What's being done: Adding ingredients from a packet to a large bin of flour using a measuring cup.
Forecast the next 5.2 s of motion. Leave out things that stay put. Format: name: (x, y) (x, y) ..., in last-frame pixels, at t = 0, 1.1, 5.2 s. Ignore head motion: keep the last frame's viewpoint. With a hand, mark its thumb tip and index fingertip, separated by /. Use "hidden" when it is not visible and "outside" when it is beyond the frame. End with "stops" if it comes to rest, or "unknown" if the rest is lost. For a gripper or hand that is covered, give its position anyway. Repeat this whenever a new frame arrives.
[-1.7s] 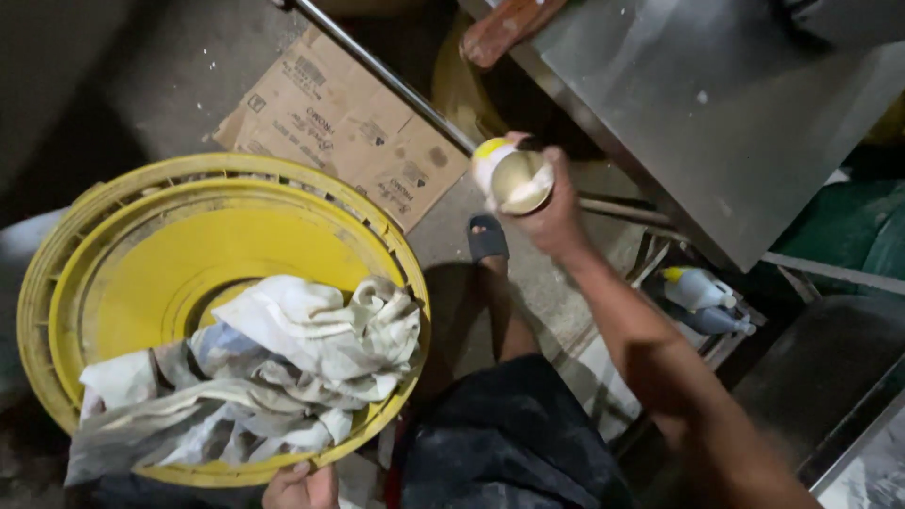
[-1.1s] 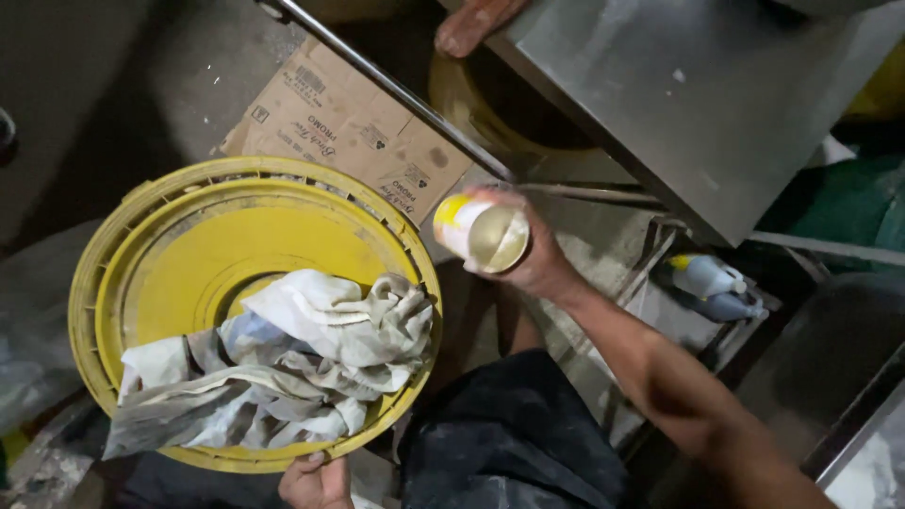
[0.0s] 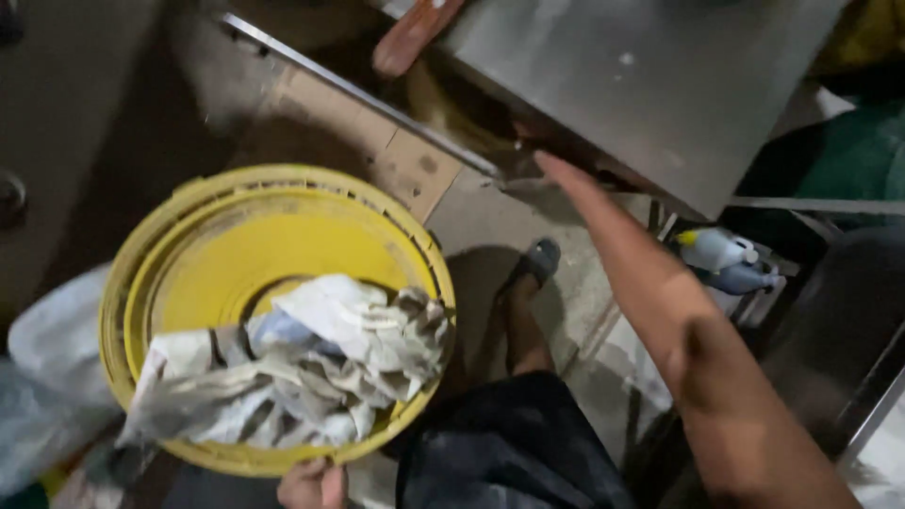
yellow bucket lid with rags: (277, 320) (375, 181) hidden
left hand: (315, 452)/(317, 421) (392, 229)/(383, 213) unknown
right hand: (523, 139)/(531, 128) (635, 418)/(662, 375) unknown

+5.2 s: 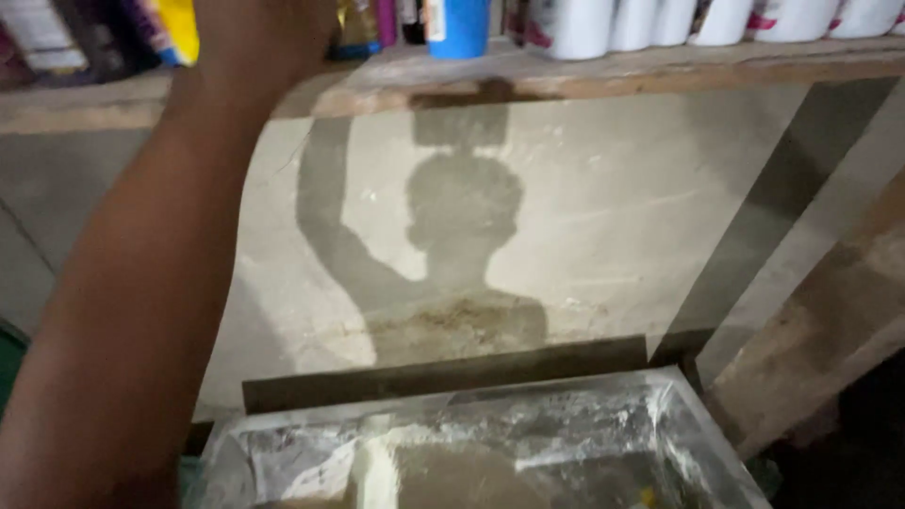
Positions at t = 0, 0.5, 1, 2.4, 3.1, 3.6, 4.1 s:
yellow and white can (measuring cup): hidden hidden (545, 496) outside outside outside outside
gold, white and blue yeast packet: (355, 28) hidden hidden outside outside outside outside

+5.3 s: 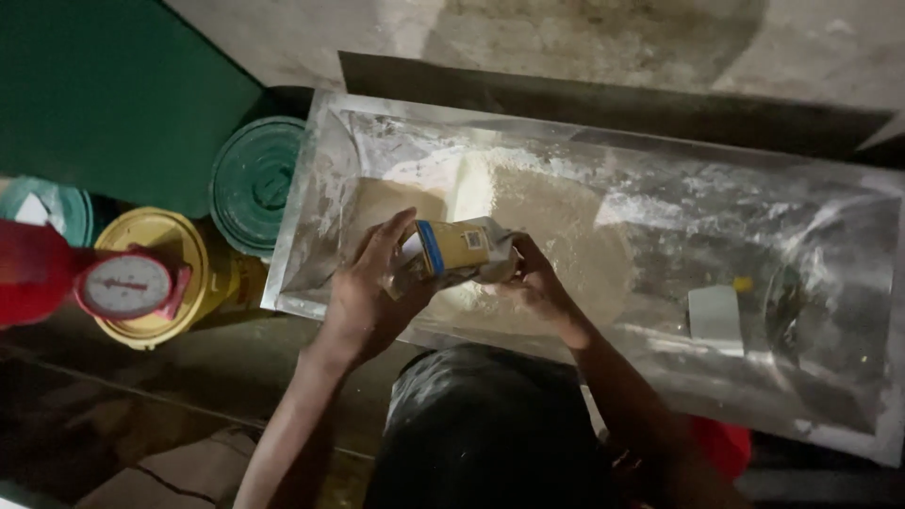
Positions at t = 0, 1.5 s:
yellow and white can (measuring cup): (502, 263) (548, 246)
gold, white and blue yeast packet: (455, 249) (343, 345)
left hand: (434, 279)/(411, 210) (336, 381)/(335, 352)
right hand: (500, 286)/(497, 239) (534, 259)/(549, 226)

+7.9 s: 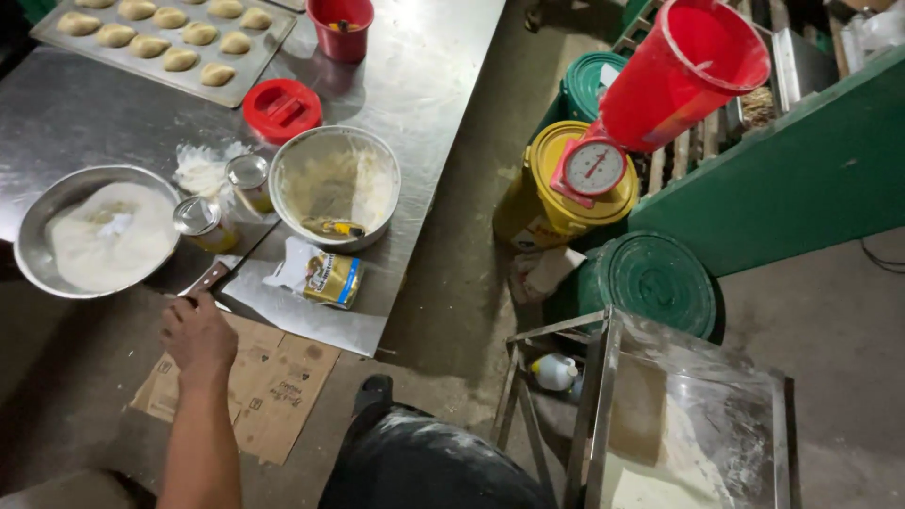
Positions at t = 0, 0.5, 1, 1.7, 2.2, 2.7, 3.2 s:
long knife with wooden handle: (236, 260) (236, 291) (201, 404) (338, 382) (297, 391) (342, 382) (350, 344)
left hand: (213, 319)/(196, 290) (207, 354)/(188, 347) (271, 459)/(253, 460) (322, 430)/(325, 435) (277, 433)/(276, 437) (316, 427)/(310, 445) (334, 381)/(334, 394)

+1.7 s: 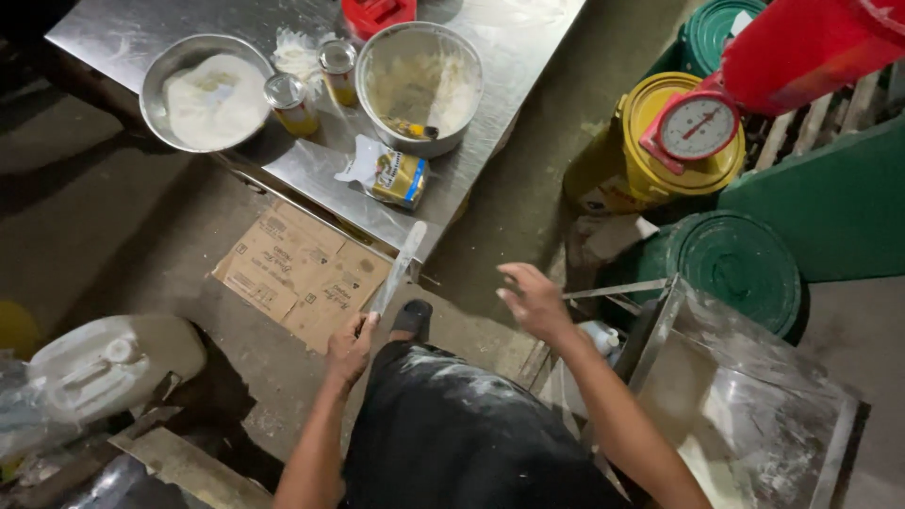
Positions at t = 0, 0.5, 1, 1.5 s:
long knife with wooden handle: (393, 280) (356, 281) (396, 283) (409, 250)
left hand: (372, 318)/(374, 325) (333, 312)/(331, 317) (367, 316)/(359, 331) (390, 280)/(387, 292)
right hand: (502, 292)/(503, 268) (407, 227)/(403, 199) (524, 319)/(522, 305) (446, 278)/(438, 245)

